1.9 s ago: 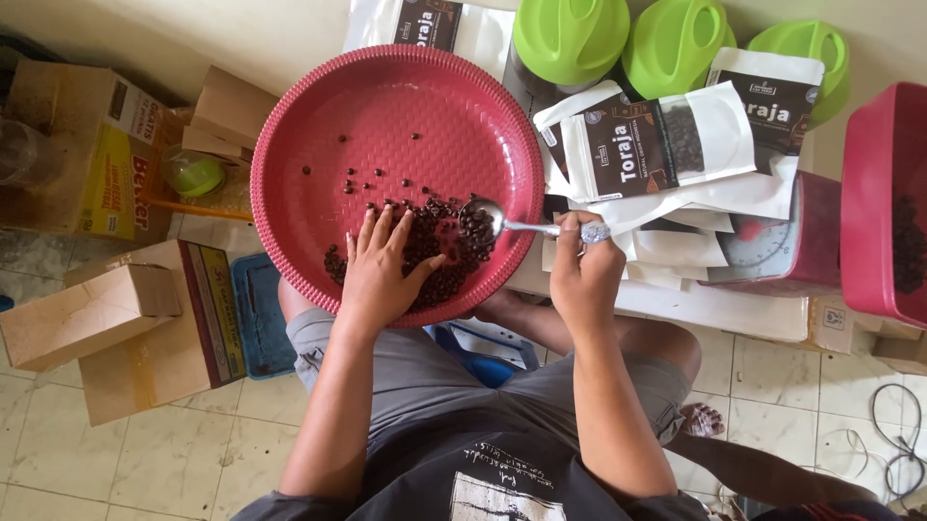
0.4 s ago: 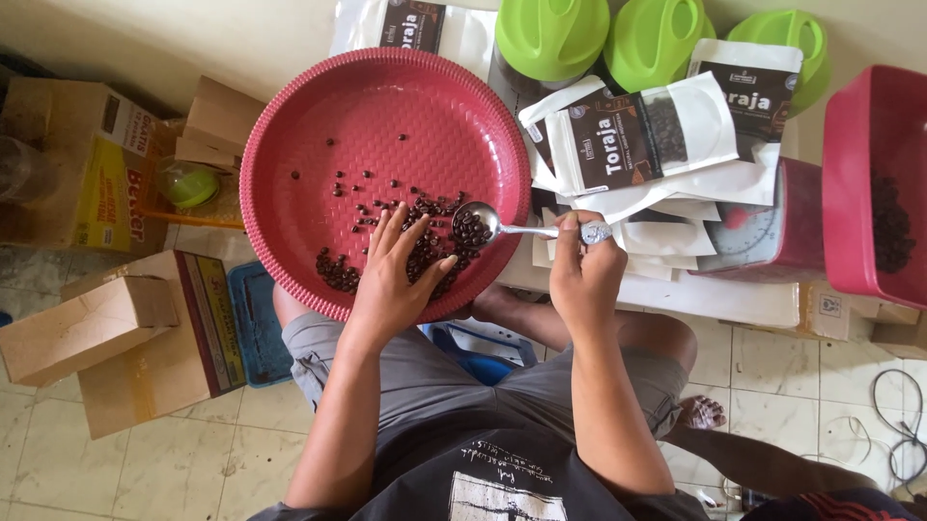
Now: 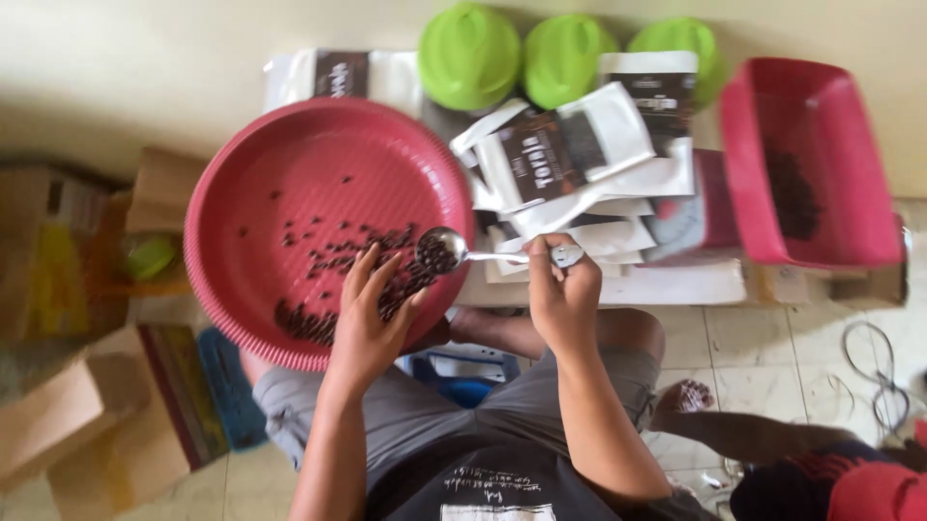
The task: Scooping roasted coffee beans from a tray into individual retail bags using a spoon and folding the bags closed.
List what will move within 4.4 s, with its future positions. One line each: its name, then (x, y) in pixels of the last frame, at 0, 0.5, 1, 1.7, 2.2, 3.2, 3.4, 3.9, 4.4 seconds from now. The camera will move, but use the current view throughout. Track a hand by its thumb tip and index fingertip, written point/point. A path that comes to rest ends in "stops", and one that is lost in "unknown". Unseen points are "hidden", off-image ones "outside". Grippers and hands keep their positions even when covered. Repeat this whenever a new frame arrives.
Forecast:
metal spoon: (495, 256) (766, 254) (886, 233) (492, 250) (384, 268) (359, 310) (382, 288) (424, 267) (436, 263)
left hand: (425, 299)/(400, 258) (442, 300)/(433, 261) (432, 293)/(419, 256) (271, 284)/(244, 272) (272, 284)/(252, 274) (256, 295)/(265, 282) (258, 292)/(264, 282) (306, 281)/(313, 266) (315, 280)/(323, 265)
right hand: (540, 241)/(523, 255) (852, 273)/(836, 275) outside/(925, 274) (530, 277)/(519, 278) (408, 288)/(402, 289) (386, 292)/(377, 307) (414, 271)/(406, 290) (461, 254)/(452, 268) (473, 247)/(464, 261)

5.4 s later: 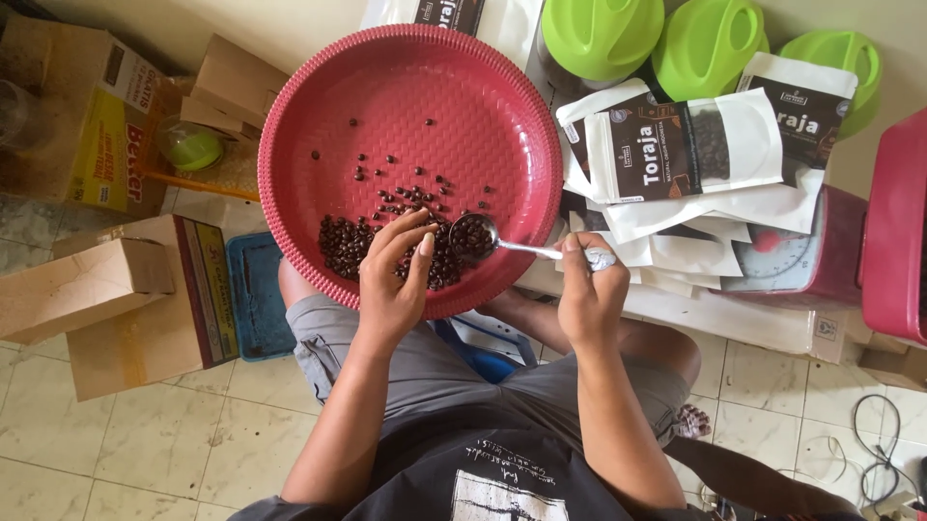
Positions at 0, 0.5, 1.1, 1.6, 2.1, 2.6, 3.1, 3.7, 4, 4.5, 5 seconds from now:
metal spoon: (527, 249) (555, 253) (772, 295) outside outside (558, 241) (453, 221) (433, 182) (431, 122) (354, 205) (388, 200)
left hand: (430, 239)/(438, 225) (452, 243)/(459, 231) (494, 249)/(502, 237) (467, 239)/(471, 226) (467, 236)/(471, 222) (391, 220)/(396, 206) (321, 220)/(325, 208) (307, 220)/(314, 208) (280, 215)/(290, 203) (281, 216)/(298, 205) (288, 215)/(303, 204)
right hand: (573, 237)/(557, 251) (604, 250)/(585, 263) (837, 332)/(820, 331) outside outside (592, 270)/(573, 260) (479, 239)/(462, 235) (451, 189)/(437, 187) (439, 137)/(432, 129) (391, 211)/(360, 222) (409, 200)/(395, 203)

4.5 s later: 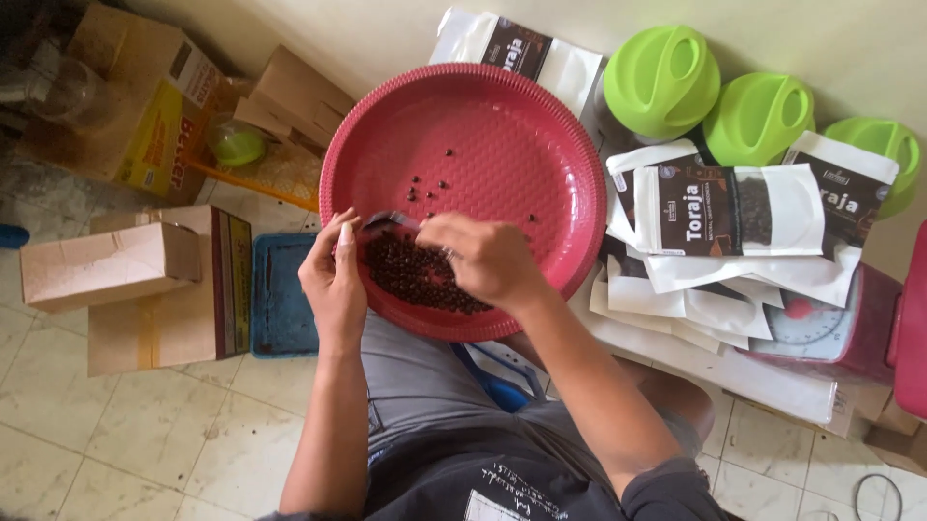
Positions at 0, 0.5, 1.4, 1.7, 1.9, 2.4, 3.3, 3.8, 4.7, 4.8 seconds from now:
metal spoon: (411, 226) (441, 223) (581, 220) (518, 285) (487, 294) (536, 279) (574, 276) (605, 294) outside outside
left hand: (345, 228)/(360, 219) (353, 228)/(366, 219) (377, 232)/(380, 224) (379, 234)/(385, 227) (377, 235)/(384, 227) (391, 237)/(393, 233) (428, 244)/(435, 238) (505, 265)/(511, 260) (612, 271)/(611, 252) (609, 271)/(608, 253)
right hand: (445, 235)/(415, 242) (461, 226)/(448, 228) (599, 245)/(592, 240) (546, 309)/(539, 309) (515, 296)/(500, 303) (576, 282)/(558, 290) (630, 281)/(610, 290) (677, 307)/(653, 315) outside outside

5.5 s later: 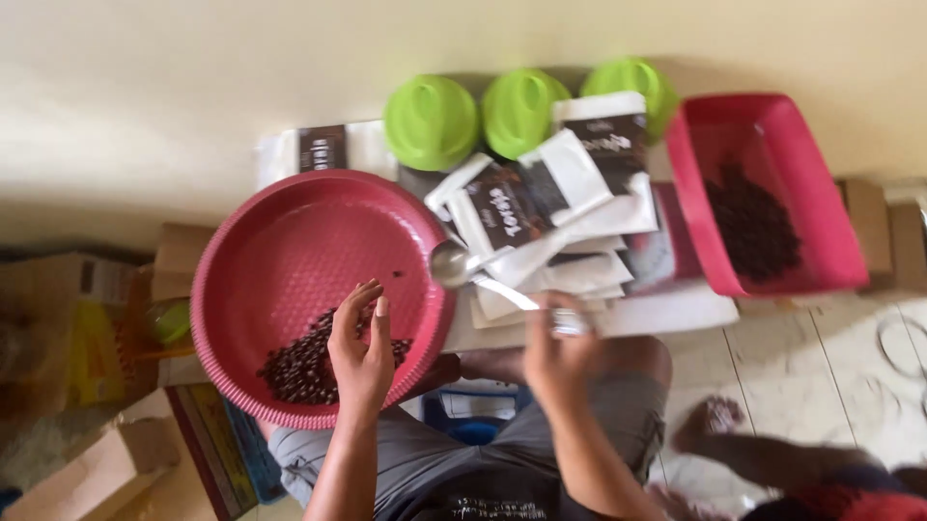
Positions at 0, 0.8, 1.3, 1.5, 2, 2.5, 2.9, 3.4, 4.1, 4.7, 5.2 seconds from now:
metal spoon: (504, 291) (356, 280) stops
white and brown Toraja coffee pouch: (336, 148) (336, 148) (336, 148) (341, 145) (328, 145) (228, 122) (311, 261) (357, 280) (398, 252) (436, 237) (409, 231)
left hand: (383, 301)/(382, 288) (285, 194)/(274, 191) (307, 159)/(271, 167) (311, 159)/(272, 170) (277, 159)/(263, 161) (152, 134)/(151, 138) (224, 232)/(266, 240) (381, 329)/(303, 283) (407, 353)/(372, 258) (439, 296)/(437, 296) (417, 297)/(421, 314)
right hand: (545, 310)/(540, 305) (370, 227)/(378, 199) (361, 209)/(376, 171) (357, 204)/(374, 172) (373, 203)/(374, 174) (365, 187)/(358, 170) (331, 263)/(320, 194) (414, 313)/(411, 296) (422, 338)/(402, 281) (436, 297)/(435, 292) (472, 285)/(465, 289)

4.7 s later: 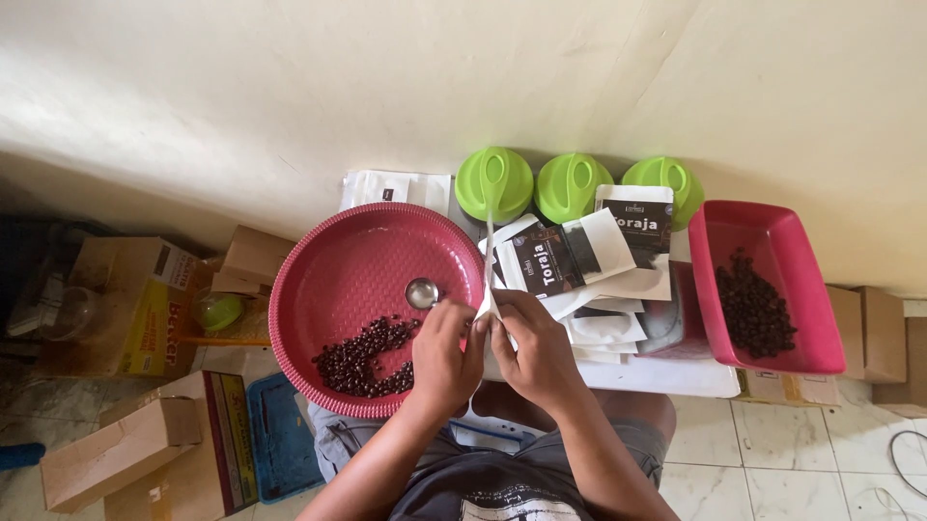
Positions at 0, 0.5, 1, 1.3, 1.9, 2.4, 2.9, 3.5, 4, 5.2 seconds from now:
red rectangular plastic tub: (763, 288) (763, 288) (763, 288) (763, 288) (763, 288) (763, 288) (763, 288) (763, 288) (763, 288) (705, 269)
white and brown Toraja coffee pouch: (488, 275) (466, 267) (424, 289) (415, 303) (414, 304) (428, 310) (416, 305) (488, 305) (505, 334) (496, 360)
left hand: (487, 322)/(484, 322) (469, 319)/(470, 334) (409, 297)/(433, 275) (385, 291)/(428, 287) (399, 304)/(436, 285) (416, 304)/(435, 282) (398, 295)/(433, 277) (454, 283)/(417, 268) (524, 388)/(547, 307) (541, 443)/(511, 316)
right hand: (489, 320)/(487, 317) (516, 316)/(510, 319) (508, 316)/(488, 314) (488, 328)/(478, 323) (478, 332)/(479, 322) (439, 350)/(458, 339) (449, 370)/(455, 361) (515, 337)/(513, 304) (553, 379)/(548, 357) (749, 365)/(765, 346)

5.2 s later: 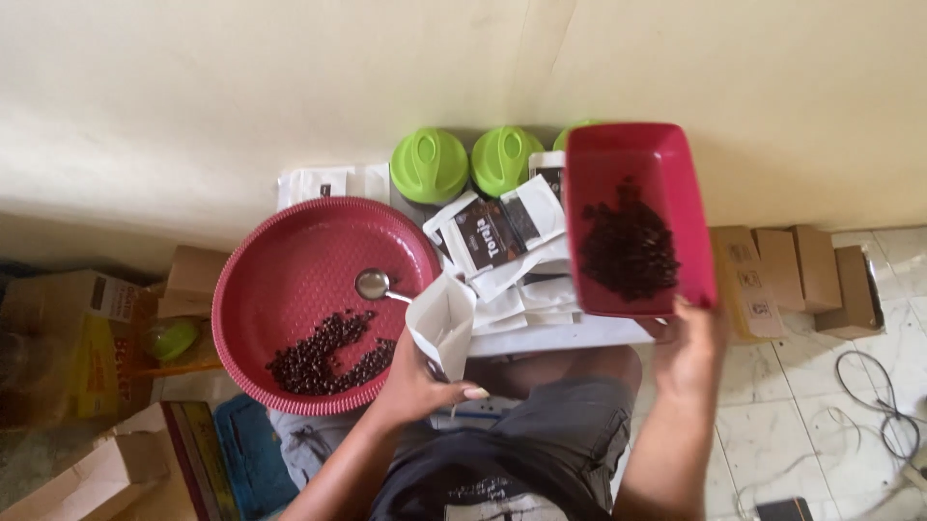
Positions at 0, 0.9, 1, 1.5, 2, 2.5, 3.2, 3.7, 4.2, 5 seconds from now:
red rectangular plastic tub: (637, 220) (469, 299) (468, 300) (465, 306) (464, 311) (483, 267) (447, 199) (362, 181) (348, 182) (334, 182)
white and brown Toraja coffee pouch: (442, 330) (377, 361) (377, 361) (370, 364) (363, 369) (346, 352) (325, 317) (310, 313) (316, 307) (324, 298)
left hand: (492, 401)/(451, 285) (429, 418)/(404, 328) (427, 417)/(403, 330) (422, 421)/(400, 331) (416, 428)/(393, 335) (400, 406)/(341, 307) (386, 350)/(301, 277) (382, 343)/(295, 267) (385, 336)/(299, 260) (388, 324)/(323, 246)
right hand: (681, 301)/(693, 281) (497, 381)/(532, 285) (501, 369)/(531, 278) (533, 341)/(526, 285) (526, 346)/(527, 293) (517, 286)/(526, 252) (488, 249)/(516, 188) (384, 265)/(413, 172) (376, 281)/(396, 186) (372, 273)/(386, 189)

